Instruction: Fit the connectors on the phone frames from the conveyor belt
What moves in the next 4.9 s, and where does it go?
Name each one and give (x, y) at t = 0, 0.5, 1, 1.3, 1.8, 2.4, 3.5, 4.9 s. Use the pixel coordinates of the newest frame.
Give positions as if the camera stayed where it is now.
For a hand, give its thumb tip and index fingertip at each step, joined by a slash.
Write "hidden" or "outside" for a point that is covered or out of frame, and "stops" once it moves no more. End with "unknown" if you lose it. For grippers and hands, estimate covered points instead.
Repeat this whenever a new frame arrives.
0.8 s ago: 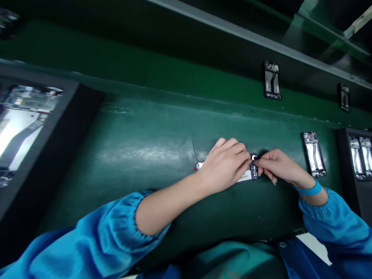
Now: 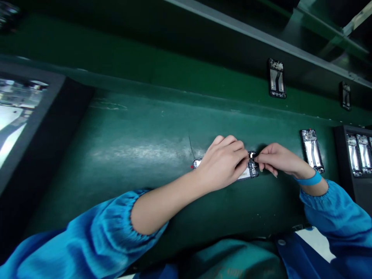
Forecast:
phone frame with black flex cable: (226, 167) (227, 167) (227, 166) (227, 168) (234, 171) (232, 168) (243, 155) (238, 154)
left hand: (248, 158)/(245, 161) (247, 157)/(245, 161) (247, 152)/(245, 157) (246, 151)/(244, 153) (244, 184)/(249, 164) (246, 184)/(250, 162) (231, 186)/(246, 175) (234, 187)/(249, 176)
right hand: (253, 160)/(260, 170) (253, 159)/(258, 168) (252, 159)/(259, 169) (252, 158)/(260, 169) (262, 157)/(258, 161) (254, 156)/(259, 166) (271, 171)/(268, 187) (249, 146)/(256, 154)

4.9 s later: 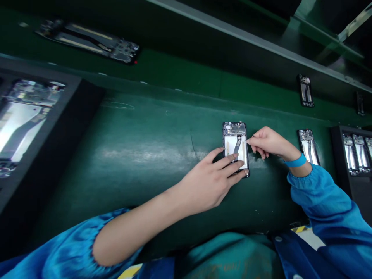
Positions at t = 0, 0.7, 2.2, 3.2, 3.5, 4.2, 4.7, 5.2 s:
phone frame with black flex cable: (236, 149) (236, 150) (278, 84) stops
phone frame with black flex cable: (90, 41) (90, 41) (133, 48) (239, 148) (229, 168) (225, 168) stops
left hand: (233, 185)/(247, 174) (233, 183)/(246, 174) (112, 29)/(101, 29) (230, 142)/(230, 126) (240, 162)/(243, 148) (246, 162)/(242, 164) (247, 163)/(244, 166) (245, 161)/(242, 165)
right hand: (248, 145)/(254, 153) (252, 174)/(258, 183) (246, 161)/(252, 172) (259, 150)/(255, 153) (245, 173)/(253, 170) (252, 165)/(256, 176) (250, 166)/(256, 176) (252, 163)/(257, 175)

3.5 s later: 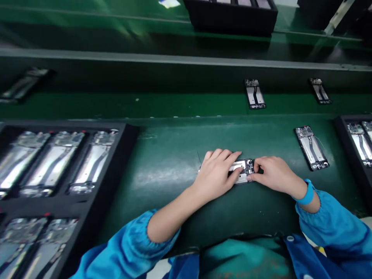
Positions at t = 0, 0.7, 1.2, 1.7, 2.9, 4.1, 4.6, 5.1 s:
phone frame with black flex cable: (229, 172) (226, 172) (225, 172) (224, 172) (222, 171) (224, 171) (224, 172) (223, 156)
left hand: (241, 166)/(242, 153) (245, 165)/(243, 168) (246, 166)/(245, 169) (244, 164)/(243, 169) (244, 162)/(247, 159) (247, 183)/(250, 166) (246, 184)/(248, 164) (240, 185)/(247, 174)
right hand: (249, 177)/(257, 173) (254, 168)/(258, 177) (252, 169)/(258, 178) (254, 166)/(258, 176) (257, 156)/(258, 166) (252, 158)/(258, 169) (253, 155)/(260, 167) (260, 163)/(259, 173)

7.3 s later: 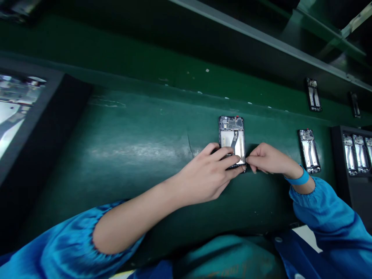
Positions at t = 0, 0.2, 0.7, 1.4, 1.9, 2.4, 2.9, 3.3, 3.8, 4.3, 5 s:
phone frame with black flex cable: (232, 143) (232, 144) (232, 144) (249, 78) stops
phone frame with black flex cable: (20, 8) (20, 8) (20, 8) (20, 8) outside (203, 115) (234, 162) (229, 165) (224, 164) stops
left hand: (231, 176)/(244, 170) (231, 176)/(244, 169) (232, 176)/(244, 170) (245, 108)/(246, 90) (91, 33)/(46, 10) (208, 127)/(200, 100) (243, 158)/(244, 139) (242, 157)/(237, 158) (244, 158)/(238, 162) stops
right hand: (248, 162)/(254, 173) (248, 164)/(253, 175) (249, 166)/(254, 177) (249, 158)/(254, 173) (244, 158)/(248, 172) (244, 157)/(246, 171) (248, 161)/(255, 160) (248, 168)/(257, 173) (249, 160)/(256, 170) (248, 160)/(258, 169) (250, 157)/(256, 167)

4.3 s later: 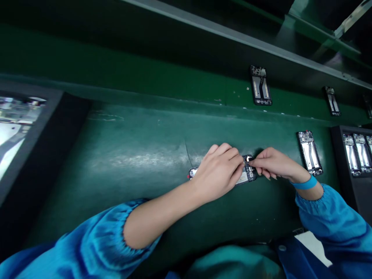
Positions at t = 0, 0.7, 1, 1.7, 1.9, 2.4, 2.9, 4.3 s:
phone frame with black flex cable: (224, 172) (224, 172) (223, 172) (224, 175) (225, 174) (225, 174) (223, 173) (241, 157)
left hand: (243, 163)/(239, 169) (244, 162)/(239, 167) (241, 158)/(242, 161) (247, 177)/(248, 161) (245, 188)/(249, 166) (244, 186)/(249, 160) (244, 184)/(247, 162) (238, 193)/(249, 181)
right hand: (248, 165)/(258, 174) (250, 162)/(257, 172) (250, 164)/(257, 173) (266, 148)/(261, 158) (261, 161)/(257, 164) (256, 155)/(260, 167) (252, 153)/(257, 166) (273, 138)/(270, 152)

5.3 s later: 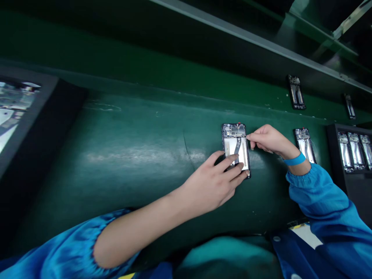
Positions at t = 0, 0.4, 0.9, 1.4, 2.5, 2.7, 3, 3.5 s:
phone frame with black flex cable: (236, 150) (237, 151) (236, 152) (237, 152) (245, 71) stops
left hand: (237, 187)/(247, 174) (237, 184)/(247, 174) (237, 183)/(246, 174) (236, 185)/(246, 176) (245, 178)/(247, 141) (239, 180)/(243, 143) (243, 169)/(247, 157) (243, 166)/(237, 169)
right hand: (248, 138)/(251, 148) (248, 147)/(253, 156) (251, 171)/(257, 182) (252, 172)/(257, 183) (255, 175)/(259, 153) (250, 169)/(257, 160) (245, 178)/(253, 171) (250, 169)/(258, 175)

